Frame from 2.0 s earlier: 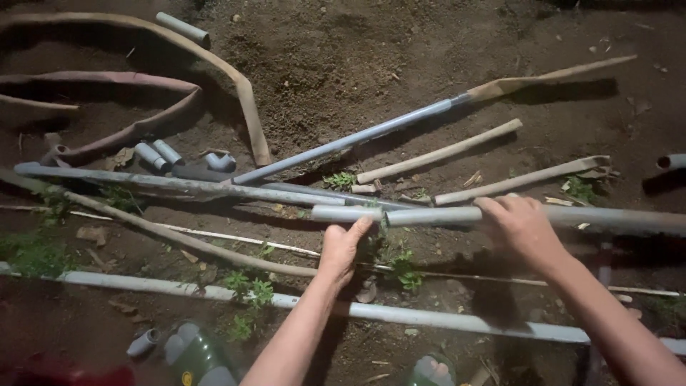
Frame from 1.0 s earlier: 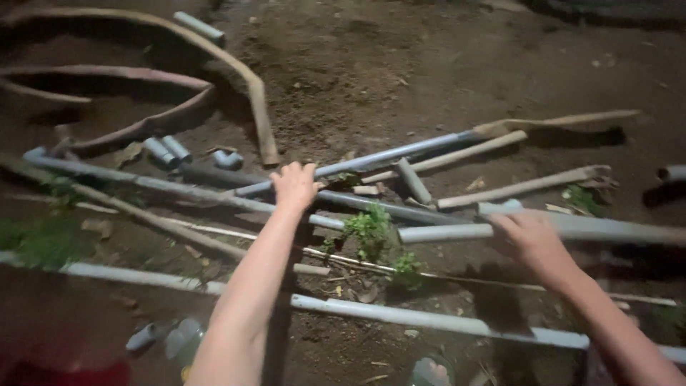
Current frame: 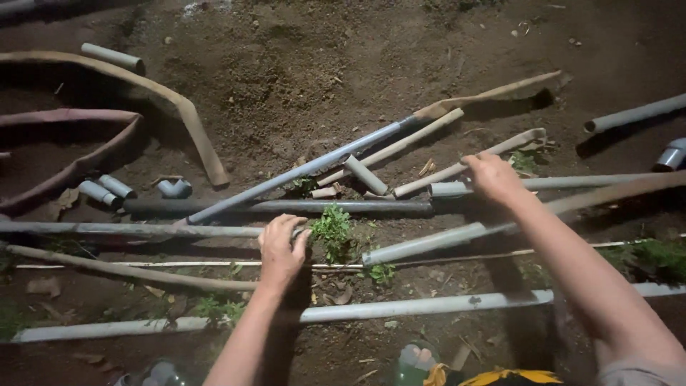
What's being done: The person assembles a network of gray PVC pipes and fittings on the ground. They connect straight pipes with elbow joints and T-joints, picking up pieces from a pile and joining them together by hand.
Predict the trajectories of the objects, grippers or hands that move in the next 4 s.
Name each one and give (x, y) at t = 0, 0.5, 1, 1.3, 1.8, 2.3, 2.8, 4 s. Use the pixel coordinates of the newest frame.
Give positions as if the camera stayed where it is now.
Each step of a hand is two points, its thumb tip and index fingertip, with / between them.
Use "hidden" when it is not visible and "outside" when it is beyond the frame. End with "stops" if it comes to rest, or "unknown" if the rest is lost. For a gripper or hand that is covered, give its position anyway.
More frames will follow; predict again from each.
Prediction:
gray pipe with long flat hose attached: (429, 243) (429, 243) (429, 243) (429, 243) (429, 243) (465, 231) (445, 214) (402, 198)
short beige hose piece: (394, 148) (394, 148) (395, 152) (437, 159) (359, 209) (313, 249) (263, 265) (292, 214)
long thin stained gray pipe: (123, 229) (123, 225) (119, 218) (110, 221) (135, 203) stops
left hand: (308, 233)/(303, 220) (309, 243)/(303, 231) (313, 248)/(309, 237) (313, 242)/(307, 231) (375, 245)/(375, 224) (322, 258)/(329, 241) (278, 261)/(284, 255) (292, 220)/(289, 211)
right hand: (467, 180)/(467, 165) (443, 147)/(433, 131) (453, 158)/(452, 152) (498, 185)/(494, 174) (439, 230)/(438, 215) (427, 253)/(413, 221) (437, 223)/(427, 211) (423, 206)/(407, 184)

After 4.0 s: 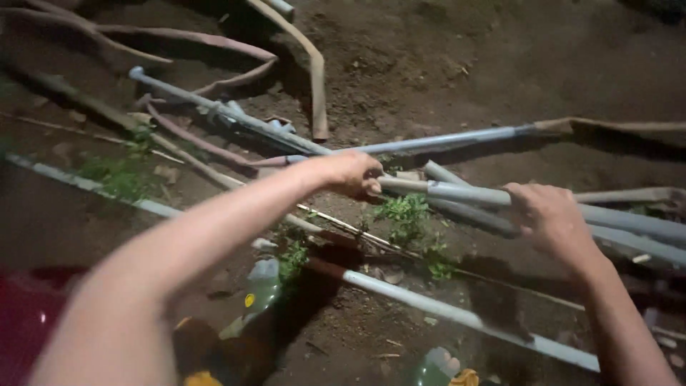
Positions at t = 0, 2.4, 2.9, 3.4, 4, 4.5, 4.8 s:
gray pipe with long flat hose attached: (509, 199) (482, 226) stops
short beige hose piece: (381, 183) (389, 108) stops
long thin stained gray pipe: (230, 114) (284, 108) outside outside (191, 20) (210, 27) (228, 24)
gray PVC elbow fitting: (137, 74) (112, 75) (101, 47) (294, 92) (330, 153) (318, 202) (329, 197)
left hand: (380, 188)/(378, 180) (247, 113)/(243, 99) (245, 5)/outside outside outside outside outside

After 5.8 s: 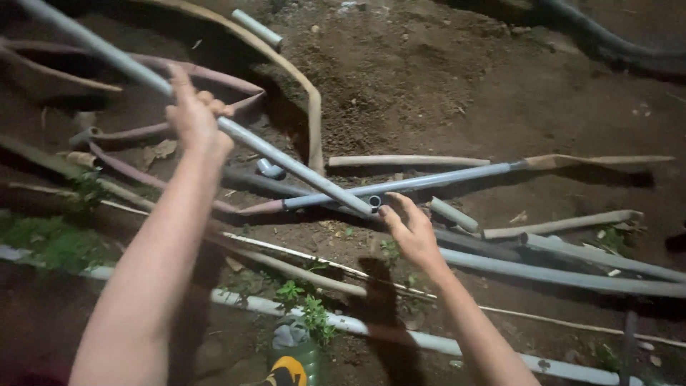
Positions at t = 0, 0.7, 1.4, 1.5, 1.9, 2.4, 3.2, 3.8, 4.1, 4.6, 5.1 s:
long thin stained gray pipe: (198, 107) (214, 134) (240, 114) stops
gray PVC elbow fitting: (375, 203) (375, 203) (375, 203) (375, 203) (382, 202) (385, 204) (372, 225) (378, 256) (379, 251) (387, 255) (389, 232)
gray PVC elbow fitting: (270, 168) (270, 168) (274, 172) (274, 174) (284, 172) (325, 180) (360, 203) (372, 234) (371, 231) (379, 235) (385, 210)
gray PVC straight adapter: (217, 153) (217, 153) (217, 153) (217, 153) (217, 153) (217, 153) (217, 153) (217, 151) (213, 151) (198, 155) (329, 180)
gray PVC straight adapter: (197, 154) (197, 154) (197, 154) (197, 154) (197, 154) (197, 154) (197, 154) (190, 148) (190, 147) (177, 149) (317, 178)
left hand: (170, 66)/(184, 90) (212, 113)/(220, 131) (271, 180)/(267, 160) (272, 181)/(269, 161) (281, 182)/(276, 166) (319, 191)/(317, 177) (347, 211)/(343, 201) (232, 150)/(207, 140) (217, 163)/(209, 146) (213, 163)/(185, 147) (332, 190)/(321, 163)
right hand: (383, 211)/(390, 196) (370, 249)/(375, 216) (401, 200)/(410, 192) (400, 213)/(406, 205) (377, 213)/(392, 199) (384, 209)/(397, 199) (374, 195)/(369, 199) (385, 224)/(375, 231) (384, 223)/(379, 231) (392, 226)/(385, 232) (397, 207)/(392, 217)

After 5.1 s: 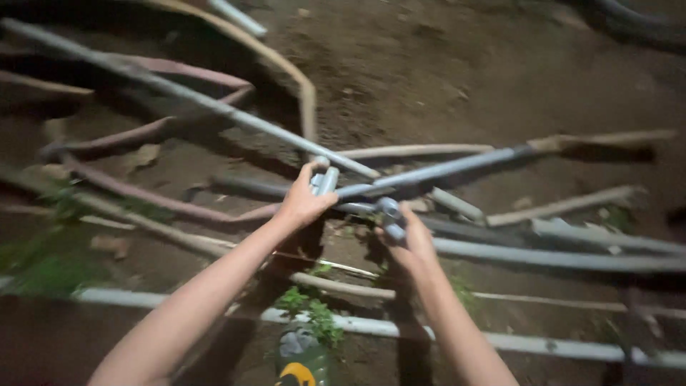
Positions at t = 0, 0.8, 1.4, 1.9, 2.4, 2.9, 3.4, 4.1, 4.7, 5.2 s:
long wide gray pipe: (611, 237) (611, 237) (611, 237) (611, 237) (611, 237) (611, 237) outside (574, 246) (575, 260) (600, 276)
gray pipe with long flat hose attached: (493, 254) (493, 254) (493, 254) (493, 254) (509, 275) (539, 275) (566, 301) stops
gray PVC elbow fitting: (394, 232) (392, 200) stops
gray PVC elbow fitting: (389, 209) (374, 198) stops
gray PVC straight adapter: (329, 181) (338, 188) (336, 191) (332, 195) (329, 197) (327, 198) (330, 200) (356, 213) (366, 224) (374, 228)
gray PVC straight adapter: (317, 181) (346, 226) stops
left hand: (334, 194)/(320, 165) (346, 204)/(344, 182) (344, 205)/(345, 192) (339, 209)/(341, 195) (333, 212)/(337, 199) (333, 211)/(337, 199) (328, 213)/(329, 195) (343, 206)/(348, 196) (355, 212)/(366, 209) (360, 216)/(368, 211)
right hand: (401, 204)/(396, 215) (431, 218)/(434, 209) (584, 253)/(585, 230) (587, 262)/(590, 226) (575, 275)/(575, 242) (571, 283)/(569, 284) (567, 243)/(569, 231) (451, 238)/(449, 207) (438, 247)/(434, 220) (445, 248)/(439, 230)

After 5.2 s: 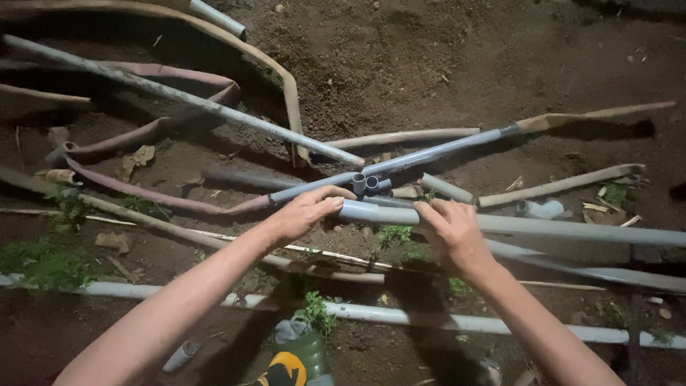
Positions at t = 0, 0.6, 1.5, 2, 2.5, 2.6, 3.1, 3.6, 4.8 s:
long wide gray pipe: (541, 227) (542, 237) (545, 234) (555, 250) (551, 239) (551, 241) (563, 260) (565, 265) (589, 200)
gray PVC straight adapter: (357, 211) (348, 221) (359, 222) (375, 242) (372, 218) (371, 222) (379, 234) (383, 250) (441, 207)
left hand: (336, 197)/(348, 193) (351, 242)/(353, 204) (365, 236)/(363, 212) (368, 257)/(372, 226) (368, 255)/(363, 217) (375, 256)/(368, 217) (388, 254)/(382, 218) (388, 262)/(381, 240) (350, 258)/(350, 227)
right hand: (426, 226)/(416, 207) (426, 237)/(418, 214) (422, 231)/(412, 211) (437, 245)/(420, 227) (441, 234)/(439, 211) (440, 237)/(440, 214) (453, 262)/(454, 238) (445, 261)/(445, 249) (494, 197)/(489, 187)

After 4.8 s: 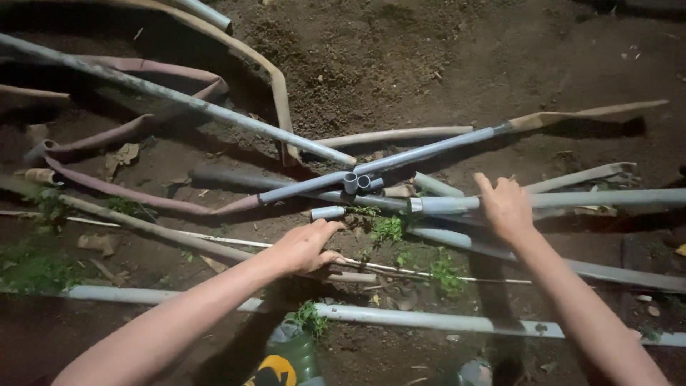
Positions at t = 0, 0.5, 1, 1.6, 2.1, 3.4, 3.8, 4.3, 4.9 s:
long wide gray pipe: (579, 199) (557, 195) (557, 195) (557, 195) (557, 195) (556, 203) (532, 224) (530, 231) (539, 208)
gray PVC elbow fitting: (350, 183) (350, 183) (351, 188) (346, 187) (345, 196) (329, 227) (336, 238) (339, 249) (330, 215)
gray PVC straight adapter: (432, 205) (428, 200) (423, 195) (423, 195) (423, 195) (409, 203) (378, 233) (375, 247) (388, 213)
left hand: (340, 258)/(341, 226) (335, 259)/(335, 230) (334, 252)/(333, 225) (333, 245)/(332, 219) (330, 238)/(328, 208) (339, 233)/(336, 218) (346, 247)/(347, 228) (349, 265)/(349, 238) (341, 238)/(339, 211)
right hand: (485, 194)/(481, 185) (401, 205)/(396, 179) (360, 194)/(366, 180) (345, 192)/(354, 180) (345, 201)/(349, 177) (430, 210)/(424, 193) (408, 253)/(390, 223) (405, 258)/(384, 230) (410, 228)/(398, 202)

